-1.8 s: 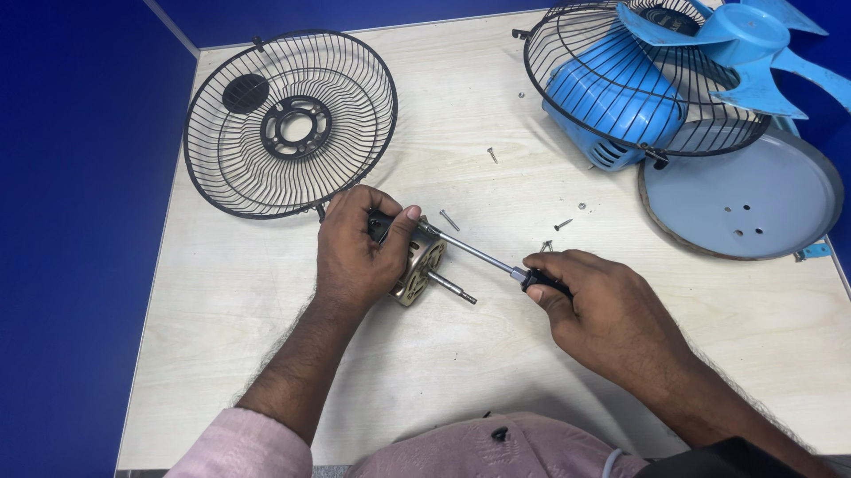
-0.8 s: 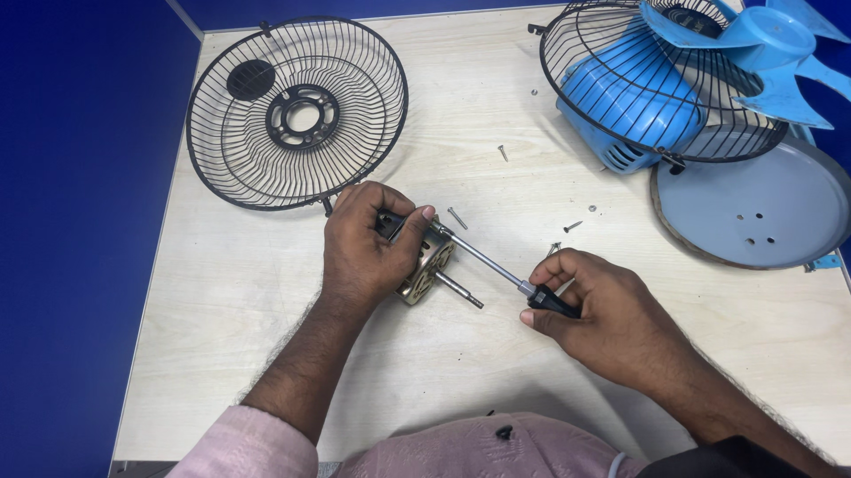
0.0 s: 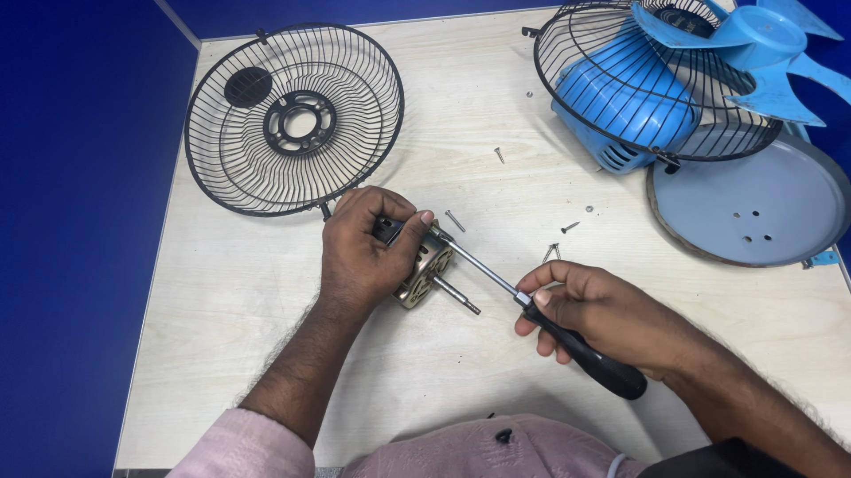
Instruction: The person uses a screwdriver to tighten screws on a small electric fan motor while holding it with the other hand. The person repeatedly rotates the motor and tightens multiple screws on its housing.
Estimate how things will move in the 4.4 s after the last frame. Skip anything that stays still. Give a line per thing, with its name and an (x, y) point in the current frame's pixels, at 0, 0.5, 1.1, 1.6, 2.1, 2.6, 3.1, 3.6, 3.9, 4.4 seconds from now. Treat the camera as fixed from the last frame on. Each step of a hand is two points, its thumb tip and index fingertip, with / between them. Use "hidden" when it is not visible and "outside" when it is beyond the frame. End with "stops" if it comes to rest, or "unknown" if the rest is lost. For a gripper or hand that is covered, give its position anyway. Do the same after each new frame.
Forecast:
black-handled screwdriver: (539, 316) (550, 286) (531, 297) (540, 288) (540, 285) (540, 282) (541, 281) (539, 278) (540, 285) (543, 293)
left hand: (428, 215)/(409, 224) (429, 216)/(411, 223) (426, 208)/(410, 217) (416, 198)/(414, 184) (407, 198)/(414, 199) (403, 208)/(406, 208) stops
right hand: (535, 292)/(522, 299) (527, 307)/(546, 263) (527, 281)/(517, 279) (515, 301)/(530, 288) (515, 300)/(526, 278) (523, 301)/(525, 273) (525, 289)/(530, 283) (527, 282)/(527, 283) (525, 290)/(530, 290) (528, 316)/(539, 280)

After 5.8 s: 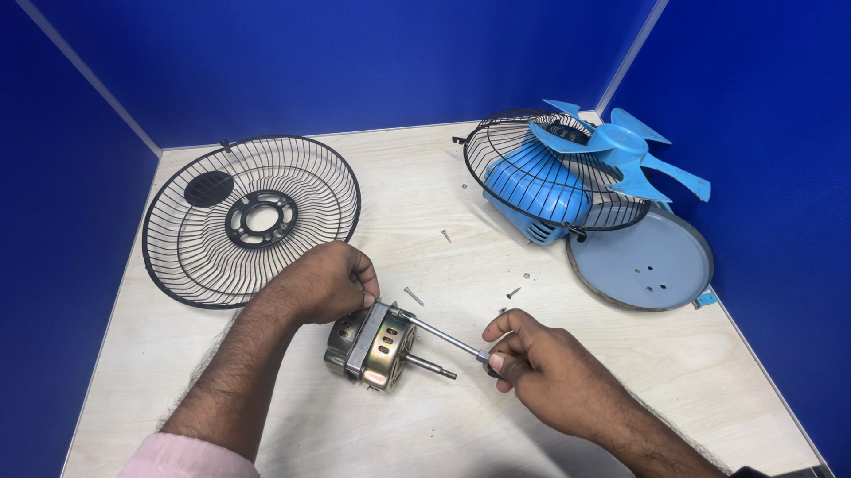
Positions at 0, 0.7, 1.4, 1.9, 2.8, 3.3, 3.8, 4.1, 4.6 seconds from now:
small metal fan motor with shaft: (371, 345) (376, 344) (384, 346) (386, 340) (389, 333) stops
black-handled screwdriver: (495, 362) (492, 363) (495, 373) (493, 400) (492, 386) (498, 375) (501, 367) (497, 384) (497, 389)
left hand: (366, 298)/(370, 301) (370, 307)/(362, 312) (398, 314)/(365, 319) (394, 314)/(372, 309) (397, 302)/(378, 301) (397, 300)/(380, 295) stops
right hand: (490, 357)/(491, 351) (481, 371)/(486, 352) (473, 397)/(486, 353) (490, 394)/(478, 373) (483, 408)/(494, 390) (504, 404)/(509, 365) (500, 398)/(508, 379) (494, 406)/(510, 385) (508, 369)/(494, 371)

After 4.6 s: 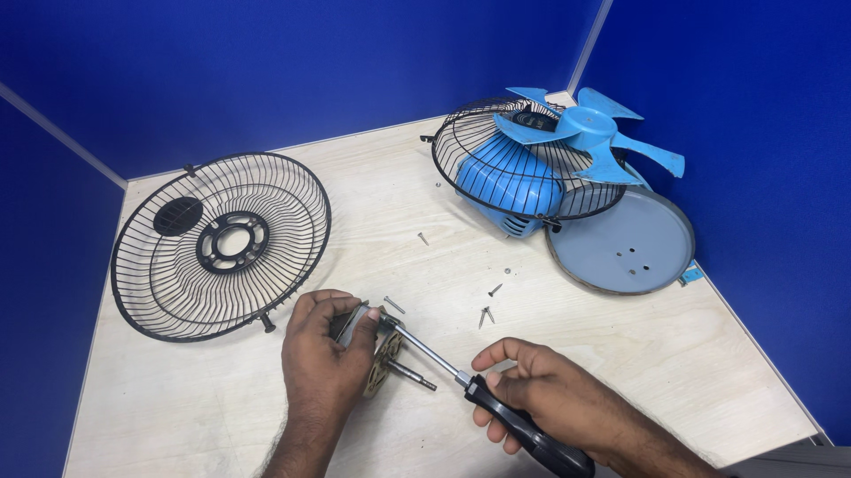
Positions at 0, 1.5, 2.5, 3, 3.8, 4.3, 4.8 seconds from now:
small metal fan motor with shaft: (370, 345) (371, 352) (361, 358) (369, 364) (370, 375) stops
black-handled screwdriver: (483, 396) (486, 393) (465, 425) (472, 445) (464, 440) (468, 439) (473, 448)
left hand: (372, 317)/(359, 311) (382, 322)/(364, 315) (374, 327)/(361, 319) (384, 343)/(372, 331) (390, 354)/(364, 320) (386, 354)/(369, 327) (382, 350)/(374, 336)
right hand: (492, 374)/(479, 377) (479, 420)/(490, 379) (447, 441)/(461, 411) (461, 441)/(462, 426) (451, 457)/(466, 431) (449, 463)/(470, 423) (454, 464)/(469, 445)

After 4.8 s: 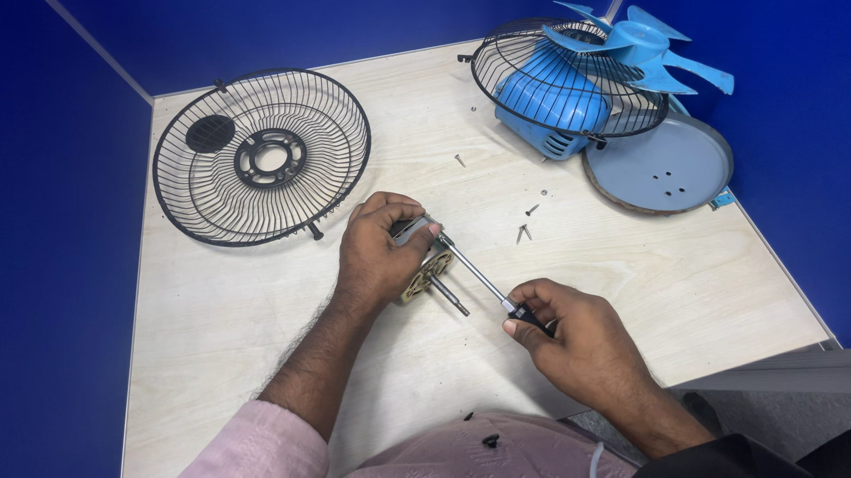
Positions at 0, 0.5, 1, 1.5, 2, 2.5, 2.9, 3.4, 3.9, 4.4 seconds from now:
black-handled screwdriver: (520, 316) (515, 329) (501, 341) (509, 334) (522, 327) (516, 334) (518, 331) (518, 337) stops
right hand: (504, 328)/(515, 316) (504, 325)/(502, 308) (499, 330)/(488, 325) (520, 320)/(501, 325) (532, 307)/(515, 310) (519, 311)/(507, 308) (523, 311)/(510, 306) (518, 312)/(505, 306) (514, 313)/(505, 307) (498, 327)/(502, 316)

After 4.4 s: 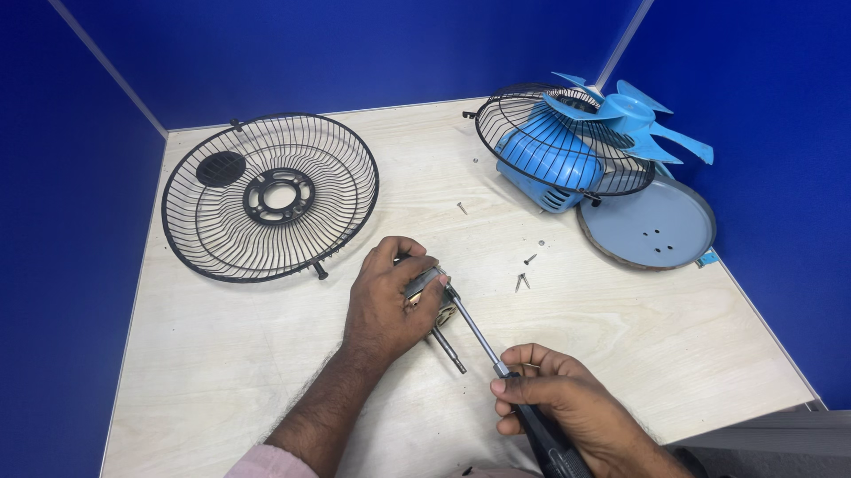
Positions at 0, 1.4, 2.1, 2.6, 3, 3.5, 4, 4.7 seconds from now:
right hand: (500, 376)/(503, 364) (516, 408)/(523, 391) (528, 383)/(517, 376) (533, 370)/(518, 362) (534, 370)/(517, 358) (533, 369)/(518, 355) (524, 368)/(513, 356) (507, 387)/(514, 363)

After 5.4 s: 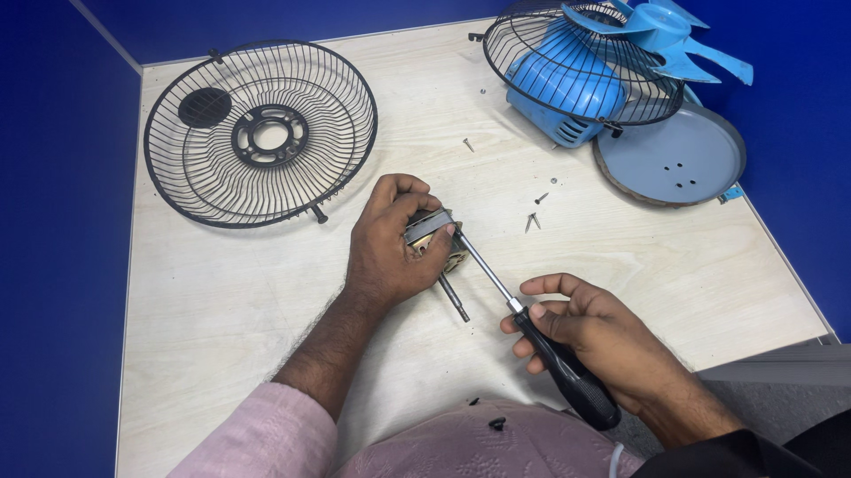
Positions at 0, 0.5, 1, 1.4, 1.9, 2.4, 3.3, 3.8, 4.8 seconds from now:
right hand: (532, 310)/(519, 295) (533, 314)/(522, 300) (538, 304)/(520, 294) (530, 306)/(518, 330) (538, 379)/(530, 336) (548, 350)/(538, 338) (524, 342)/(518, 339) (523, 337)/(515, 337) (535, 327)/(522, 315)

